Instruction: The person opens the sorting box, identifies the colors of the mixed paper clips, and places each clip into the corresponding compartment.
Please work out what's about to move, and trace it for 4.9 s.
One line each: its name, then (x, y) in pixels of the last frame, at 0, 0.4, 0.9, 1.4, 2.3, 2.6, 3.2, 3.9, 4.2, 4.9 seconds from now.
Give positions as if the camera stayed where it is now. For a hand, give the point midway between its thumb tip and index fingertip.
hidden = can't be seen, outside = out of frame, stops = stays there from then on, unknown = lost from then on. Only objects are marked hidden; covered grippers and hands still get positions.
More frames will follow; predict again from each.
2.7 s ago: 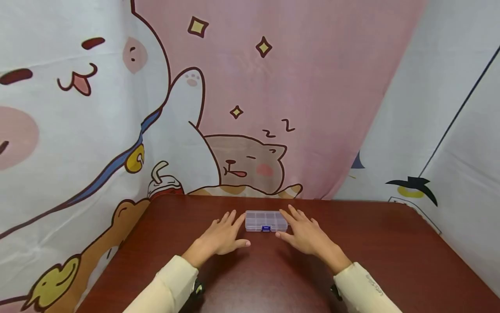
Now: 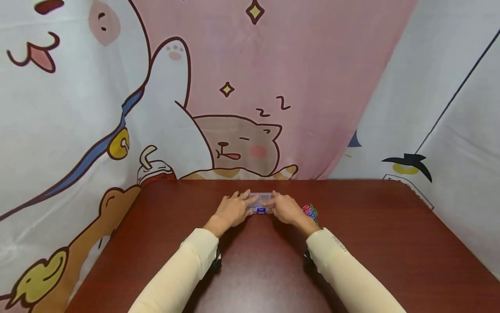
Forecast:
left hand: (261, 205) (260, 204) (260, 204) (261, 204) (261, 205) (261, 205) (261, 204) (260, 203) (252, 198) (250, 201)

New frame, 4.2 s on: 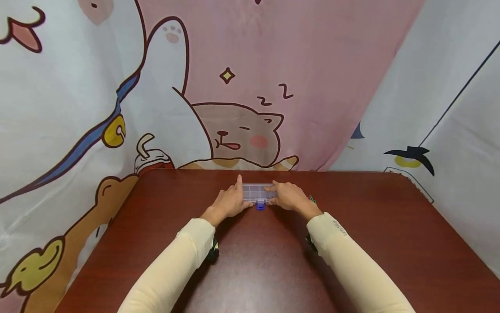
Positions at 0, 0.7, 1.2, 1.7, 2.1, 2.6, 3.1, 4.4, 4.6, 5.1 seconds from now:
right hand: (272, 196) (271, 196) (272, 193) (275, 177) (284, 173) (282, 181) (283, 183) (287, 168) (288, 164) (307, 170)

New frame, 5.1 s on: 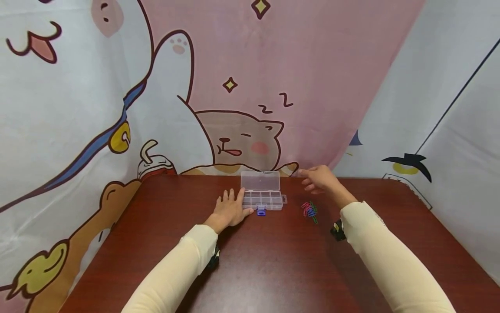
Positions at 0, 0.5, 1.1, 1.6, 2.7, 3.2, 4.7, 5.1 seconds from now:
green paper clip: (315, 219) (315, 219) (315, 219) (315, 219) (313, 219) (311, 217) (296, 195) (285, 196)
right hand: (306, 175) (326, 184) (329, 206) (322, 215) (319, 219) (320, 219) (303, 194) (291, 193)

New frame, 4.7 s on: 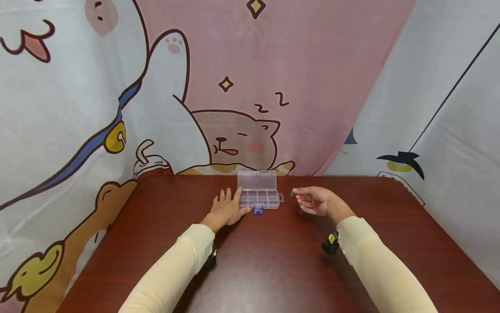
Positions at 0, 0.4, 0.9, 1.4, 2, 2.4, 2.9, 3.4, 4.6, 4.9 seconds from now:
green paper clip: (292, 194) (281, 195) (275, 197) (273, 203) stops
green paper clip: hidden hidden hidden hidden (310, 203) (310, 203) (310, 203) (309, 204) (310, 201) (302, 196)
right hand: (299, 192) (287, 192) (281, 193) (295, 185) (315, 194) (318, 201) (318, 206) (318, 208) (317, 202) (308, 197)

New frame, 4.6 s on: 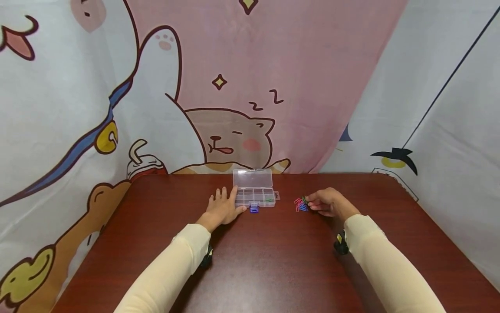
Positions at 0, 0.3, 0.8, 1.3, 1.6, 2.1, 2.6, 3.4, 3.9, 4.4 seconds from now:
green paper clip: (305, 199) (297, 194) (282, 190) (274, 193) (270, 200) stops
right hand: (312, 200) (304, 195) (288, 189) (279, 190) (278, 191) (281, 191) (284, 189) (307, 193) (310, 200) (311, 201)

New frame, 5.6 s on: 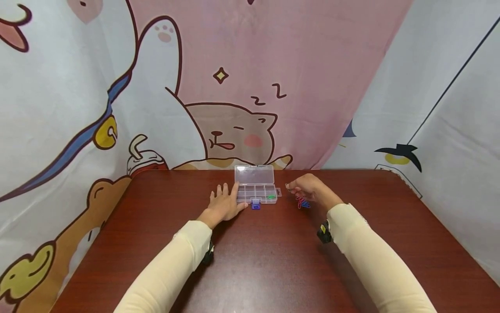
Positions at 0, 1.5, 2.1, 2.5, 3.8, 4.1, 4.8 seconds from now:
green paper clip: (287, 188) (272, 197) stops
red paper clip: (299, 198) hidden hidden (299, 199) (299, 199) (299, 198) (285, 185)
right hand: (294, 189) (291, 192) (306, 202) (305, 205) (309, 207) (309, 207) (289, 184)

